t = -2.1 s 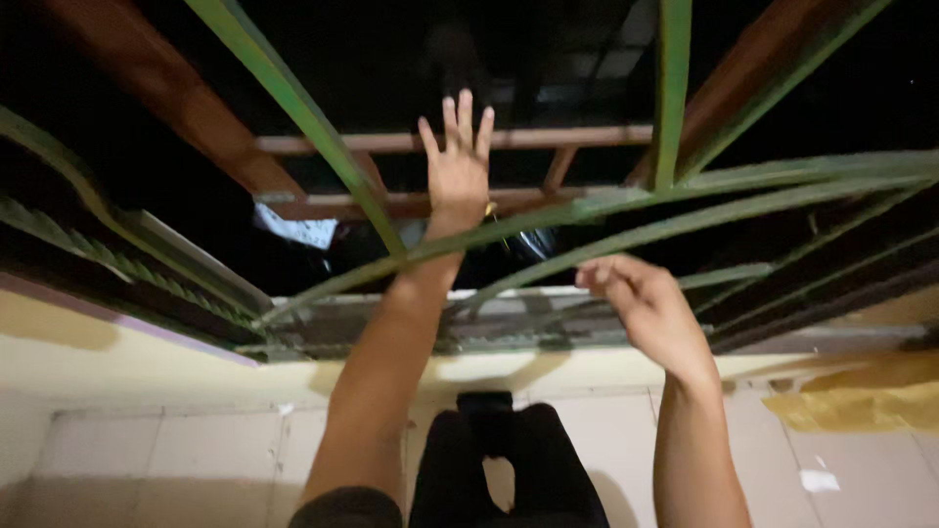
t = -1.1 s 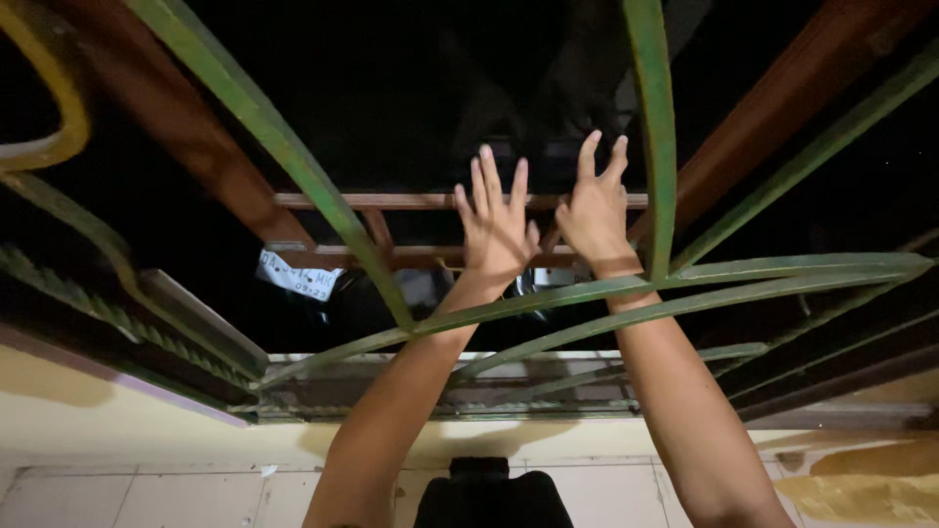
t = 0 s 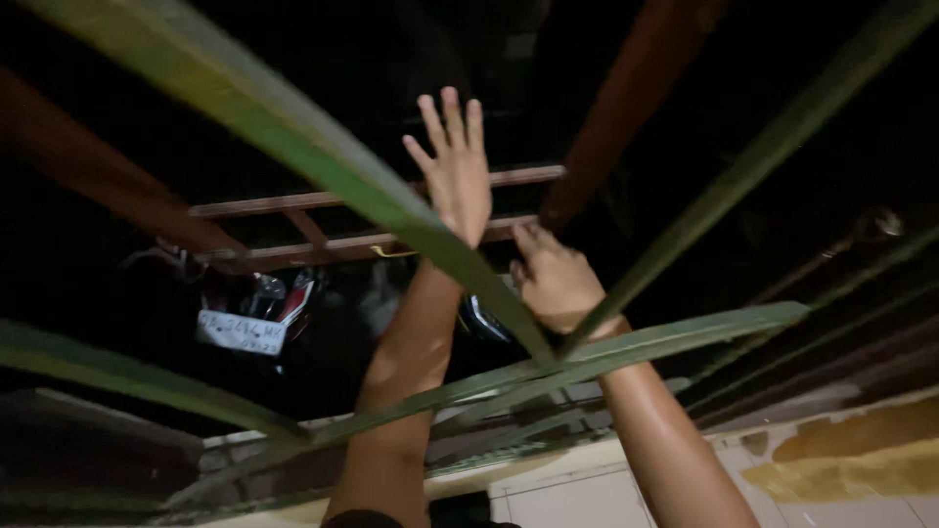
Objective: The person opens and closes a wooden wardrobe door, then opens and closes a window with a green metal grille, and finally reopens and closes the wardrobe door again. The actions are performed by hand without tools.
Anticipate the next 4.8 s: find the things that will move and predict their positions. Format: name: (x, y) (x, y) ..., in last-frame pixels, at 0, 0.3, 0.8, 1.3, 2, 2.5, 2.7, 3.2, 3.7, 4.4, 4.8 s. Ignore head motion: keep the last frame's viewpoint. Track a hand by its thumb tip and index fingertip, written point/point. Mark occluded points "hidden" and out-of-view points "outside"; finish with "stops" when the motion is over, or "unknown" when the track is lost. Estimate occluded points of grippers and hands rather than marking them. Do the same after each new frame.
wooden-framed glass window: (374, 110) (396, 104) (376, 110) (376, 111) (373, 130) (365, 139) (364, 136) (365, 121) (361, 120) (365, 107) (360, 111)
metal window stay hook: (810, 267) (810, 267) (810, 267) (799, 250) (818, 131) (813, 138) (808, 136) (801, 131) (814, 144) (817, 145) (795, 141)
left hand: (462, 155)/(470, 95) (458, 154)/(463, 82) (457, 172)/(466, 98) (457, 175)/(470, 109) (456, 194)/(475, 124) (483, 203)/(477, 138) (482, 205)/(477, 140) (510, 226)/(506, 162) (549, 252)/(568, 205) (515, 187)/(566, 127) (494, 178)/(552, 119)
right hand: (517, 266)/(521, 224) (644, 411)/(621, 388) (789, 319)/(750, 269) (751, 287)/(732, 266) (778, 133)/(786, 99) (775, 136)/(780, 105) (765, 152)/(781, 116) (744, 181)/(742, 146) (713, 252)/(700, 211) (719, 160)/(722, 106) (749, 127)/(760, 102)

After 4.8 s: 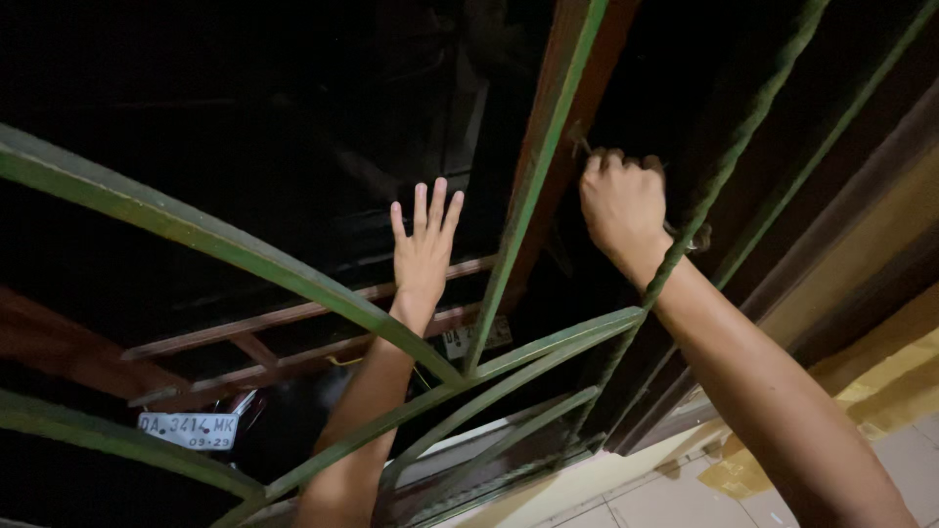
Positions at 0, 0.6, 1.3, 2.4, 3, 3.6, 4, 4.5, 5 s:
wooden-framed glass window: (293, 202) (296, 205) (297, 202) (314, 224) (314, 255) (279, 270) (311, 294) (313, 302) (331, 321)
metal window stay hook: (637, 191) (642, 194) (629, 246) (664, 281) (644, 322) stops
left hand: (420, 244)/(459, 191) (420, 233)/(458, 186) (424, 239)/(458, 186) (440, 265)/(469, 211) (442, 282)/(472, 228) (451, 315)/(459, 267) (350, 396)/(349, 369) (336, 417)/(343, 390) (335, 435)/(347, 410)
right hand: (602, 184)/(605, 166) (594, 177)/(588, 156) (566, 271)/(549, 249) (638, 373)/(621, 340) (472, 395)/(457, 356) (430, 376)/(423, 315) (442, 375)/(426, 323) (437, 407)/(432, 351) (401, 493)/(396, 471)

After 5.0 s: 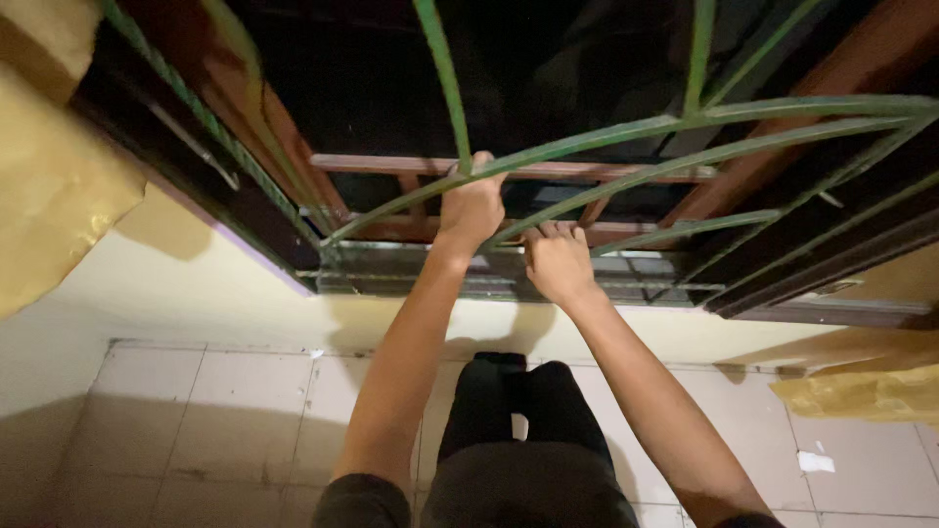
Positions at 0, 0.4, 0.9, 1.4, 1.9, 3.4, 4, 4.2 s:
wooden-framed glass window: (521, 73) (518, 98) (523, 101) (501, 111) (499, 111) (500, 98) (517, 93) (517, 93)
left hand: (492, 187)/(507, 169) (494, 193)/(511, 173) (492, 198)/(506, 177) (474, 251)/(478, 225) (527, 261)/(524, 250) (503, 261)/(492, 273) (524, 264)/(516, 259) (600, 292)/(603, 284)
right hand: (529, 256)/(530, 239) (525, 312)/(519, 305) (505, 295)/(511, 254) (505, 290)/(510, 254) (501, 296)/(508, 278) (700, 264)/(701, 261) (683, 258)/(689, 265) (682, 266)/(687, 270)

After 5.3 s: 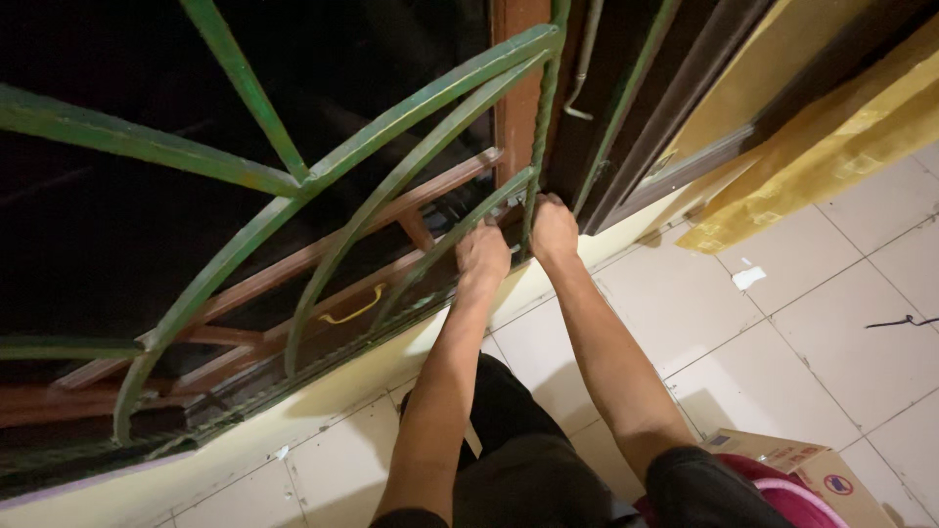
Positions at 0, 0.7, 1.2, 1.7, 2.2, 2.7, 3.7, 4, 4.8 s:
wooden-framed glass window: (242, 147) (247, 159) (275, 165) (269, 177) (277, 180) (275, 192) (287, 200) (283, 194) (280, 207)
left hand: (493, 235)/(488, 221) (497, 241)/(492, 226) (496, 241)/(491, 222) (496, 239)/(484, 219) (499, 239)/(493, 218) (498, 235)/(490, 216) (457, 274)/(440, 270) (435, 239)/(421, 240) (432, 244)/(414, 244)

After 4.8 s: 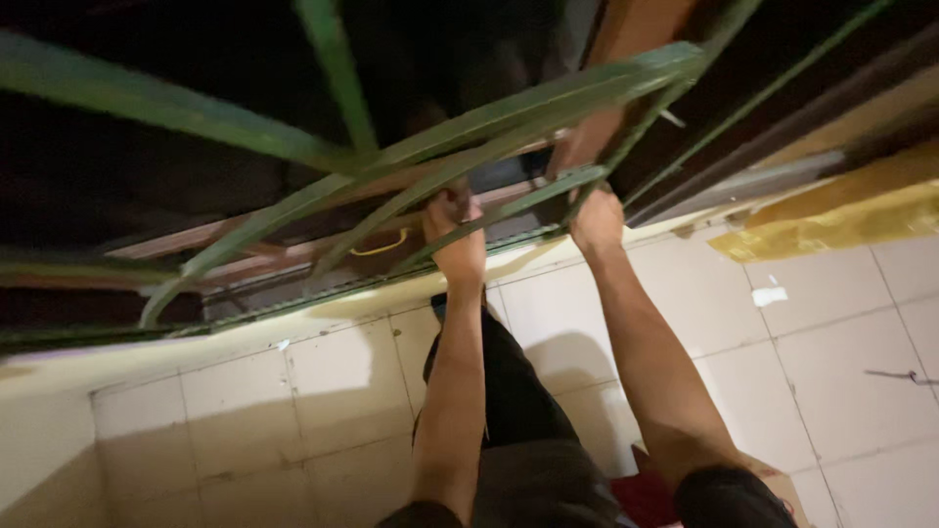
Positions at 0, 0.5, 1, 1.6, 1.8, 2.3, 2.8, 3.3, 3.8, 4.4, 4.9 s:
wooden-framed glass window: (323, 125) (319, 106) (297, 78) (299, 97) (293, 89) (289, 103) outside stops
left hand: (469, 199)/(451, 196) (419, 292)/(415, 282) (391, 239)/(399, 230) (393, 242)/(384, 242) (390, 248)/(390, 240) (395, 243)/(388, 243) (390, 256)/(386, 236) (525, 327)/(504, 292) (538, 352)/(527, 317) (560, 319)/(554, 282) (710, 257)/(710, 184)
right hand: (578, 188)/(580, 191) (577, 181)/(580, 180) (576, 182)/(581, 180) (585, 197)/(589, 183) (580, 195)/(581, 187) (579, 180)/(587, 184) (569, 235)/(576, 211) (555, 283)/(576, 251) (551, 324)/(561, 295) (579, 297)/(594, 265) (755, 211)/(803, 159)

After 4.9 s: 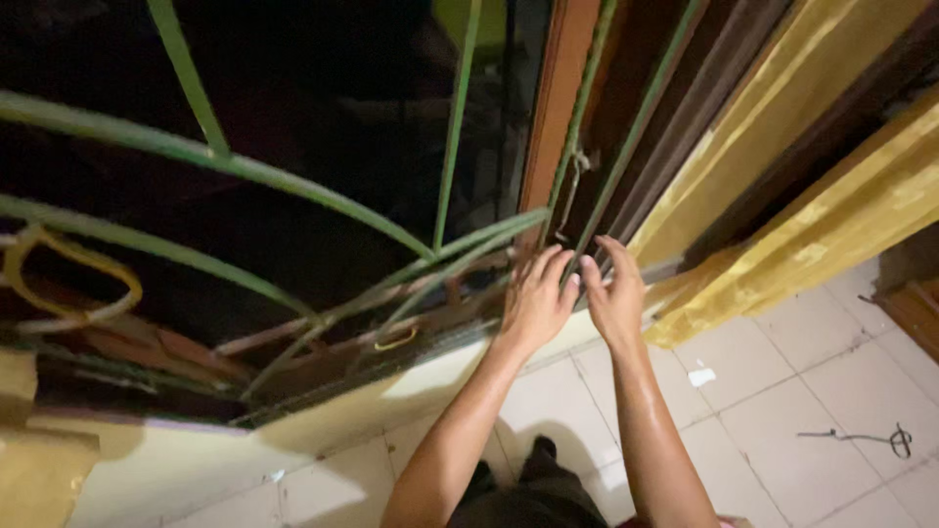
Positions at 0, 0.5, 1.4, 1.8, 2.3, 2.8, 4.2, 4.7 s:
yellow patterned curtain: (822, 227) (822, 227) (822, 227) (875, 174) (897, 80) outside (812, 105) (796, 151)
left hand: (574, 279)/(567, 252) (653, 225)/(653, 192) (754, 195)/(755, 157) (756, 185)/(757, 148) (711, 155)/(713, 125) (683, 96)/(681, 77) (631, 146)/(626, 127) (596, 244)/(584, 229)
right hand: (588, 261)/(602, 242) (682, 183)/(701, 167) (904, 137)/outside (919, 122)/outside (779, 125)/(776, 118) (703, 131)/(703, 116) (630, 171)/(632, 156) (621, 189)/(623, 190)

